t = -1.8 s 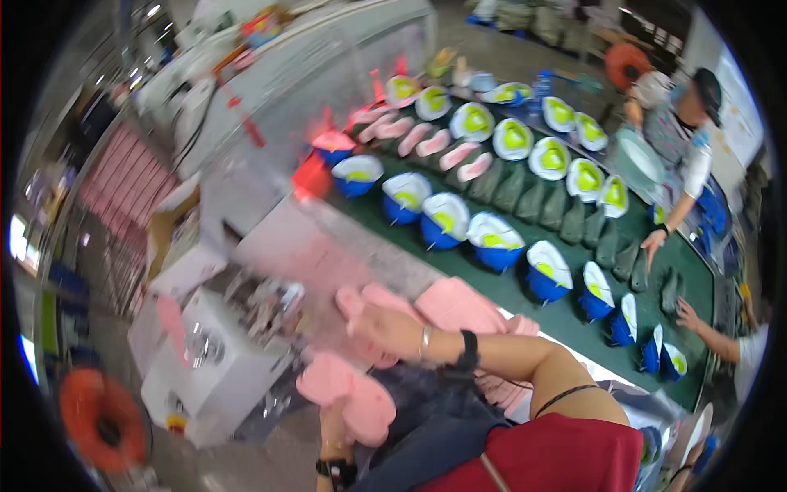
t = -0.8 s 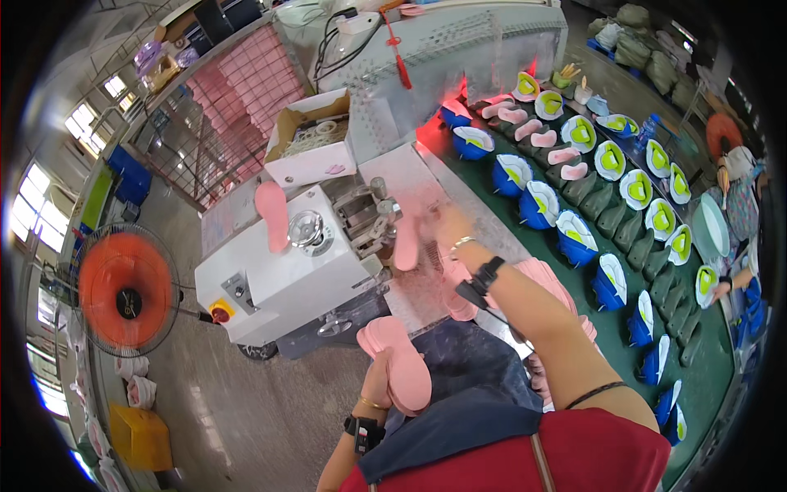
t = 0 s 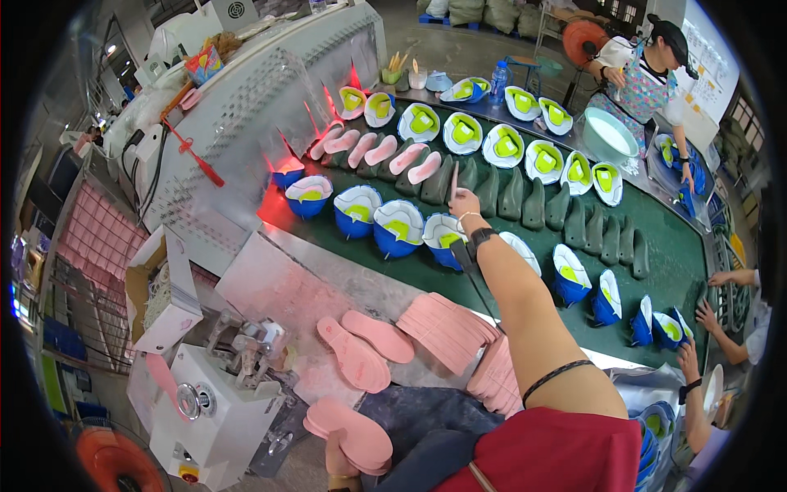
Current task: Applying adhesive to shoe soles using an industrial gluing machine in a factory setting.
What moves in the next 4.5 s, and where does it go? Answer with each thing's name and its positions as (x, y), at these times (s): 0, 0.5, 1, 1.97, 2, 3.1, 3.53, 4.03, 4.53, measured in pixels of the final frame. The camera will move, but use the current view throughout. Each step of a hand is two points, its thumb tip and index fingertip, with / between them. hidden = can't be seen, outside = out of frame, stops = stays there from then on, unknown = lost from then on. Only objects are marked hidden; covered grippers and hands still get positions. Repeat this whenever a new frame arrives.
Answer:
stack of pink insoles: (350, 434) (354, 436) (351, 459) (358, 435) (359, 435) (352, 466) (347, 465) (363, 447) (370, 439)
pink insole: (454, 182) (441, 167) stops
pink insole: hidden (355, 419) (279, 317) (485, 179) (484, 179) (463, 166) stops
pink insole: hidden hidden hidden hidden hidden (279, 317) (267, 300) (500, 184) (487, 170)
left hand: (340, 432)/(347, 421) (355, 438)/(349, 424) (340, 453)/(353, 441) (349, 435)/(358, 423) (350, 435)/(360, 423) (339, 460)/(358, 446) (330, 459)/(352, 450) (351, 442)/(363, 431) (369, 446)/(369, 433)
right hand: (448, 198)/(452, 190) (356, 409)/(363, 401) (299, 330)/(307, 316) (466, 200)/(473, 198) (469, 195)/(474, 193) (310, 324)/(312, 309) (276, 307)/(288, 308) (491, 203)/(498, 197) (382, 395)/(388, 389)

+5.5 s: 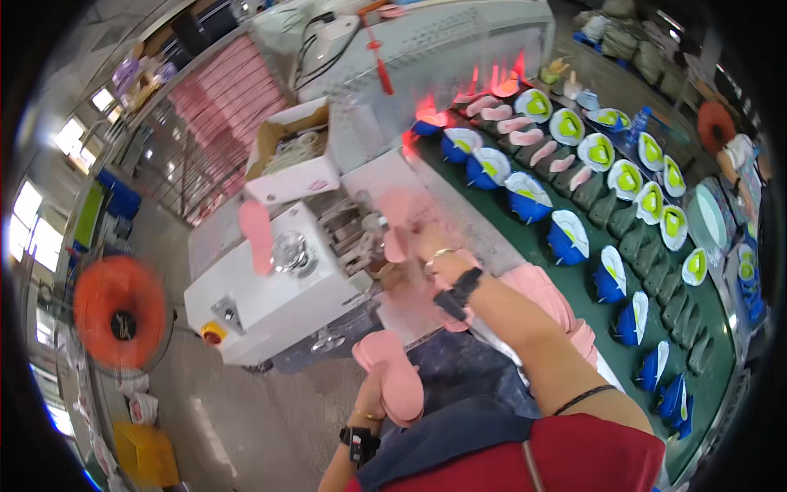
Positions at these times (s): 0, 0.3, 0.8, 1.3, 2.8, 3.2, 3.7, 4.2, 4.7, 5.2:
stack of pink insoles: (392, 375) (396, 370) (420, 357) (408, 364) (424, 366) (431, 368) (413, 395) (409, 390) (424, 378) (437, 370)
pink insole: (397, 223) (479, 173) (606, 173) stops
pink insole: hidden hidden hidden (436, 306) (616, 196) stops
pink insole: hidden hidden hidden hidden hidden (447, 344) (418, 233) (421, 199) (633, 216) (633, 203)
left hand: (383, 362)/(405, 360) (384, 354)/(403, 356) (417, 352)/(426, 349) (398, 345)/(421, 347) (420, 356)/(432, 351) (430, 370)/(432, 357) (402, 376)/(426, 375) (405, 374)/(420, 372) (418, 367)/(432, 361) (441, 370)/(442, 365)
right hand: (403, 228)/(414, 229) (465, 192)/(465, 196) (572, 194)/(575, 186) (438, 307)/(441, 301) (604, 215)/(607, 209) (450, 357)/(458, 353) (427, 246)/(436, 239) (409, 216)/(417, 223) (613, 232)/(621, 232) (485, 313)/(484, 313)

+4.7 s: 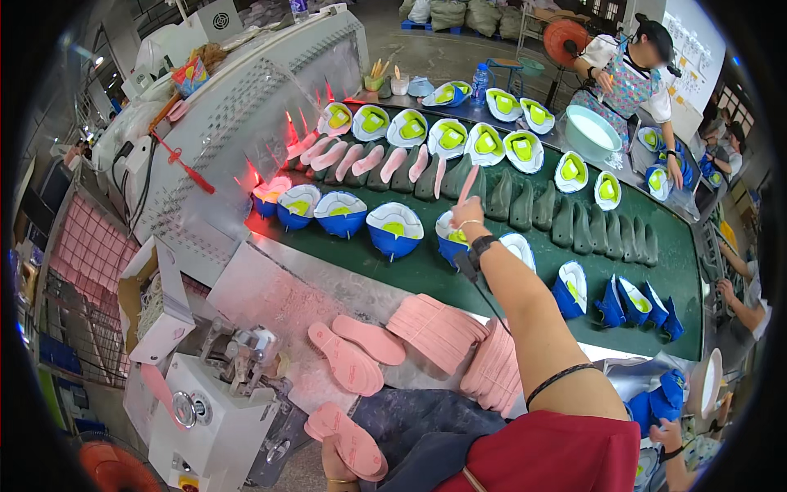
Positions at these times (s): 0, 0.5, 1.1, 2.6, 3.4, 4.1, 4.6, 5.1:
stack of pink insoles: (347, 440) (352, 429) (353, 460) (365, 433) (354, 467) (359, 458) (372, 446) (360, 465)
pink insole: (469, 183) (457, 169) stops
pink insole: hidden (321, 379) (281, 344) (478, 176) stops
pink insole: hidden hidden hidden hidden (281, 314) (439, 204) (501, 180) (501, 180)
left hand: (335, 436)/(344, 424) (353, 429)/(355, 423) (331, 450)/(354, 439) (363, 434)/(368, 426) (331, 460)/(352, 443) (338, 450)/(358, 443) (366, 442)/(368, 428) (333, 454)/(359, 440)
right hand: (457, 208)/(467, 203) (352, 372)/(356, 368) (291, 333)/(291, 318) (376, 352)/(380, 348) (303, 315)/(310, 298) (429, 224)/(432, 223) (421, 239)/(424, 238) (344, 372)/(342, 357)

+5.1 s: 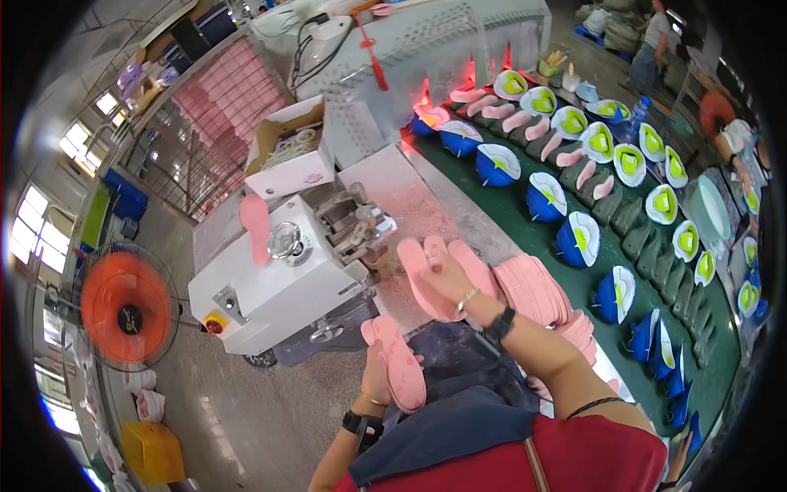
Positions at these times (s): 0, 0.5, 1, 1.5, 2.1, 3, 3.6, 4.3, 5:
stack of pink insoles: (396, 362) (394, 368) (391, 367) (410, 361) (396, 370) (389, 373) (413, 366) (406, 385) (399, 389)
pink insole: (424, 280) (406, 208) (459, 166) (620, 198) stops
pink insole: hidden hidden hidden hidden (422, 286) (429, 188) (634, 211) stops
pink insole: hidden hidden hidden hidden hidden hidden hidden (428, 283) (400, 210)
left hand: (380, 340)/(406, 340) (381, 349)/(402, 346) (377, 347)/(398, 347) (404, 346)/(416, 340) (385, 349)/(406, 351) (389, 361)/(395, 355) (408, 351)/(421, 349) (393, 356)/(422, 362) (389, 370)/(413, 378)
right hand: (425, 274)/(426, 263) (420, 221)/(427, 205) (456, 183)/(461, 184) (606, 214)/(610, 206) (427, 282)/(433, 284) (418, 200)/(419, 203) (618, 218)/(623, 213) (432, 276)/(431, 260) (404, 224)/(414, 229)

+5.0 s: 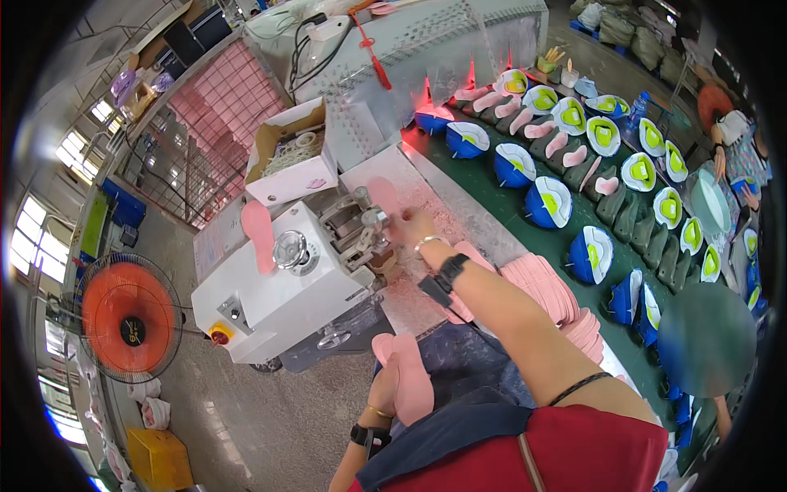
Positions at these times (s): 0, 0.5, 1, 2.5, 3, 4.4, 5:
stack of pink insoles: (406, 375) (412, 364) (425, 359) (407, 374) (427, 370) (257, 262) (159, 261)
pink insole: (258, 235) (258, 235) (258, 235) (258, 235) (258, 235) (258, 235) (205, 234)
pink insole: (389, 207) (613, 204) stops
pink insole: hidden hidden hidden (525, 192) (626, 206) stops
pink insole: hidden hidden hidden hidden hidden (415, 202) (647, 235)
left hand: (394, 358)/(417, 364) (403, 350)/(416, 346) (422, 354)/(427, 347) (403, 363)/(414, 359) (421, 354)/(432, 354) (267, 286)/(250, 271) (193, 253)/(180, 223)
right hand: (393, 220)/(404, 223) (601, 220)/(609, 217) (510, 251)/(505, 254) (511, 203)/(514, 202) (608, 220)/(611, 212) (410, 222)/(423, 223) (638, 249)/(639, 252)

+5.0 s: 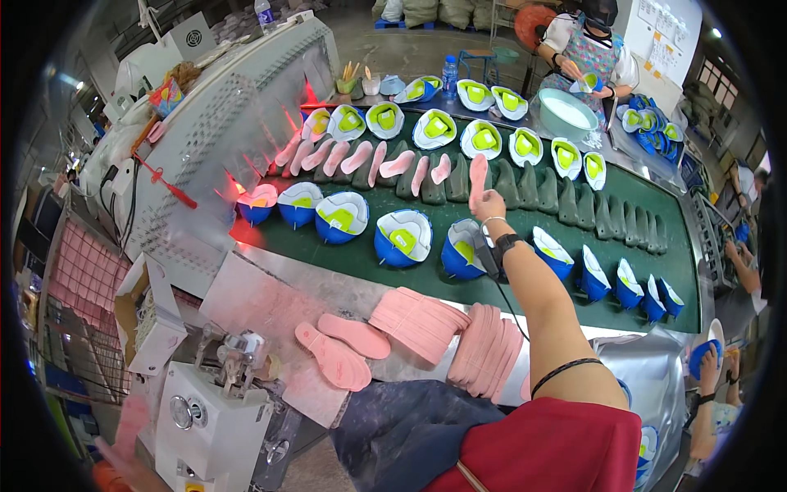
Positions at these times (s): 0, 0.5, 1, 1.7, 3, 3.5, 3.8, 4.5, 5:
stack of pink insoles: (120, 460) (239, 426) (307, 424) (307, 429) (331, 444) outside (194, 490) (355, 485) (374, 436)
pink insole: (130, 427) (306, 409) (325, 415) (325, 426) (315, 421) (235, 490) (170, 461) (174, 434) (174, 434)
left hand: (133, 444)/(112, 427) (254, 424)/(250, 411) (269, 413)/(288, 387) (277, 422)/(308, 400) (295, 437)/(317, 425) outside (178, 477)/(177, 468) (326, 475)/(354, 458) (346, 431)/(350, 417)
right hand: (474, 198)/(478, 198) (336, 330)/(331, 327) (331, 413)/(325, 401) (328, 426)/(323, 409) (312, 418)/(310, 408) (236, 483)/(227, 463) (284, 436)/(271, 414) (379, 420)/(373, 413) (372, 426)/(363, 417)

